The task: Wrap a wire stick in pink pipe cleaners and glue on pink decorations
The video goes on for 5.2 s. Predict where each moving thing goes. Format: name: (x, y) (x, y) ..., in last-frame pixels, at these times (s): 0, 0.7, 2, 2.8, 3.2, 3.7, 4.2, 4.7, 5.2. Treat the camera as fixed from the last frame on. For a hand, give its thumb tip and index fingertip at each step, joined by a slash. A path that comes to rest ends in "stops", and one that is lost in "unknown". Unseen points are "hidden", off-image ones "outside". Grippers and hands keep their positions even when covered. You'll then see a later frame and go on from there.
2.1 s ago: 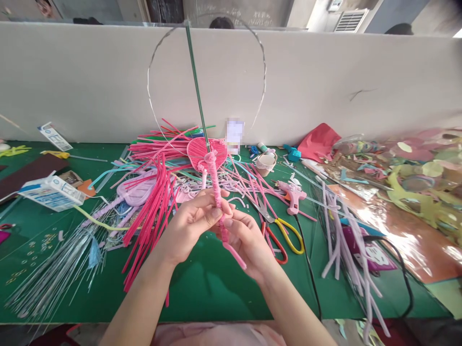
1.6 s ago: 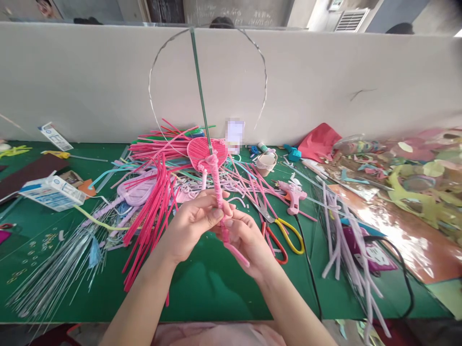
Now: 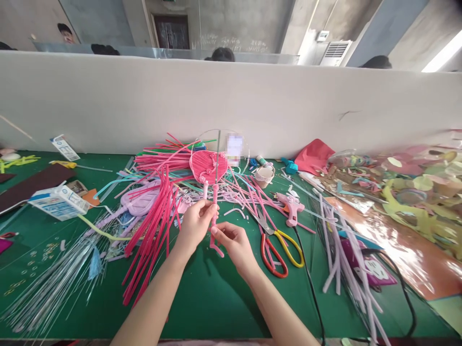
wire hoop frame with pink-wrapped handle: (216, 187) (207, 190) (194, 191) (188, 185) (192, 186) (194, 174) (200, 171) (191, 177) (195, 179)
left hand: (220, 206)/(217, 211) (207, 198)/(218, 200) (204, 200)/(202, 196) (200, 193)/(204, 181) (198, 194)/(204, 178) (213, 188)/(211, 183) (213, 192)/(217, 187) (203, 181)/(213, 185) (200, 185)/(212, 188)
right hand: (210, 228)/(210, 234) (213, 225)/(208, 222) (219, 225)/(217, 230) (227, 223)/(227, 229) (225, 223)/(225, 227) (226, 230)/(220, 231) (221, 229)/(216, 232) (216, 231)/(215, 229) (215, 235)/(216, 240)

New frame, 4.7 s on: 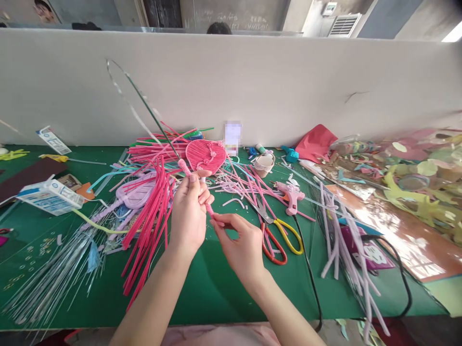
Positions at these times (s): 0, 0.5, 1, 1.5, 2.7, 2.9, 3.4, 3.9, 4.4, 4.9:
wire hoop frame with pink-wrapped handle: (184, 167) (188, 169) (184, 167) (180, 175) (181, 170) (188, 169) (192, 169) (192, 170) (197, 170) (198, 170)
left hand: (197, 171)/(208, 175) (195, 175)/(207, 178) (197, 174)/(205, 171) (194, 174)/(202, 176) (192, 176)/(205, 179) (196, 178)/(208, 181) (201, 175)/(215, 180) (201, 175)/(214, 179) (206, 176)/(217, 180) (203, 181)/(215, 173)
right hand: (213, 222)/(212, 221) (211, 227)/(213, 232) (211, 226)/(215, 230) (220, 221)/(217, 227) (213, 223)/(214, 225) (212, 228)/(211, 232) (205, 229)/(205, 233) (205, 235)/(204, 238) (204, 235)/(201, 242) (216, 228)/(213, 237)

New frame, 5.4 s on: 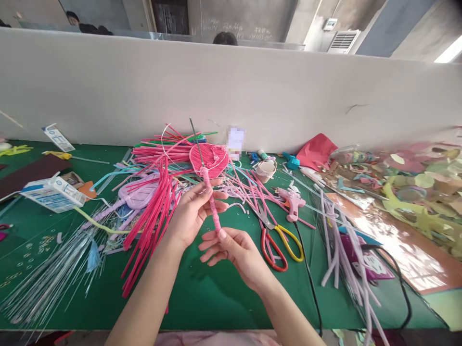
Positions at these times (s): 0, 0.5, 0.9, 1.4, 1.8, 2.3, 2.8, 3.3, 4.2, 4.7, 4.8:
wire hoop frame with pink-wrapped handle: (206, 174) (211, 176) (211, 176) (193, 170) (197, 171) (200, 173) (199, 176) (211, 202) (223, 223) (218, 229) (217, 230)
left hand: (214, 188)/(220, 182) (219, 193)/(224, 188) (219, 194)/(224, 190) (203, 185)/(208, 177) (208, 187)/(213, 179) (209, 190)/(215, 178) (209, 188)/(222, 184) (214, 216)/(226, 228) (229, 235)/(229, 248) (195, 175)/(194, 171) (212, 169)/(208, 164)
right hand: (218, 228)/(203, 240) (212, 234)/(218, 252) (210, 236)/(220, 256) (224, 227)/(211, 236) (223, 225)/(214, 238) (218, 227)/(214, 238) (214, 231)/(212, 238) (227, 214)/(218, 211) (224, 215)/(221, 223) (219, 222)/(217, 229) (218, 223)/(215, 230)

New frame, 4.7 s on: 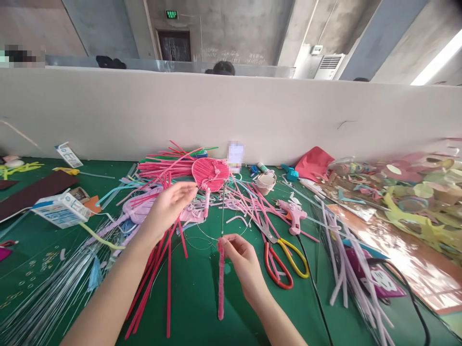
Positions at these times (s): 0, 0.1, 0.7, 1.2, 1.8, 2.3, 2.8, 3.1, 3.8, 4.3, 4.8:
wire hoop frame with pink-wrapped handle: (222, 243) (221, 244) (211, 258) (209, 267) (216, 262) (216, 262) (216, 262) (216, 262) (216, 262) (219, 266) (203, 261)
long hot-pink pipe cleaner: hidden hidden hidden hidden hidden (183, 215) (168, 230) (165, 243) (177, 276) (295, 238) (295, 297)
left hand: (199, 190)/(198, 186) (215, 184)/(211, 179) (218, 194)/(213, 198) (217, 204)/(211, 210) (184, 217)/(182, 222) (184, 219)/(180, 225) (199, 238)/(196, 248) (197, 252)/(199, 256) (202, 259)/(200, 265) (215, 269)/(211, 273) (206, 260)/(200, 259)
right hand: (222, 237)/(220, 244) (221, 237)/(219, 245) (218, 241)/(216, 249) (236, 232)/(242, 221) (225, 224)/(225, 230) (216, 221)/(218, 224) (220, 251)/(213, 252) (222, 261)/(215, 263) (235, 255)/(228, 252) (234, 255)/(234, 259) (232, 272)/(235, 278)

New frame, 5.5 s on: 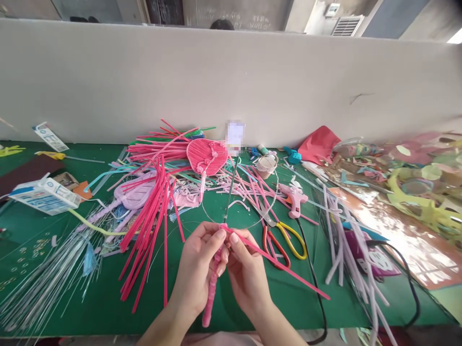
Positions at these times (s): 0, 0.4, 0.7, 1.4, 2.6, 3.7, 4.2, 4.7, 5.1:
wire hoop frame with pink-wrapped handle: (223, 229) (221, 227) (218, 227) (219, 230) (241, 272) (230, 253) (230, 251) (226, 245) (207, 237)
long hot-pink pipe cleaner: (274, 261) (274, 260) (272, 263) (270, 249) (227, 218) (225, 212) (221, 209) (247, 214) (293, 211)
left hand: (225, 228)/(225, 234) (222, 223)/(221, 234) (217, 223)/(218, 233) (222, 228)/(222, 234) (244, 271)/(238, 284) (232, 253)/(226, 270) (234, 249)/(228, 265) (229, 246)/(228, 249) (211, 236)/(203, 226)
right hand: (231, 235)/(229, 239) (229, 237)/(227, 240) (228, 240)/(228, 244) (232, 242)/(231, 244) (237, 257)/(238, 256) (235, 251)/(235, 247) (234, 250)/(234, 240) (246, 243)/(244, 228) (260, 245)/(261, 235)

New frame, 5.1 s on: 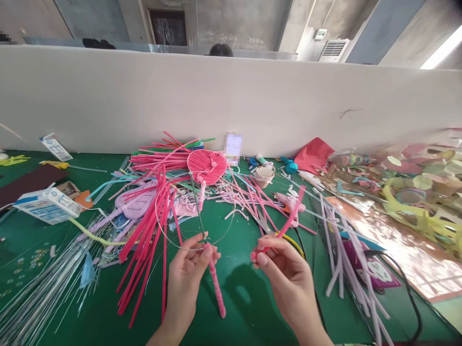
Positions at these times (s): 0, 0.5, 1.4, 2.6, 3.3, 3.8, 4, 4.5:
wire hoop frame with pink-wrapped handle: (207, 247) (218, 258) (221, 272) (221, 272) (221, 269) (221, 272) stops
long hot-pink pipe cleaner: (289, 221) (330, 223) (286, 172) (300, 199) (312, 176) (313, 199) (313, 223) (316, 249)
left hand: (211, 246)/(203, 236) (222, 258)/(216, 241) (193, 224)/(227, 231) (224, 201)/(222, 204) (224, 200)/(223, 197) (225, 200)/(225, 202) (224, 202)/(224, 206) (227, 202)/(224, 207)
right hand: (258, 255)/(259, 244) (231, 211)/(232, 207) (224, 195)/(222, 196) (226, 204)/(226, 204) (236, 189)/(230, 194) (231, 201)/(226, 204) (232, 205)/(225, 206) (235, 214)/(224, 209)

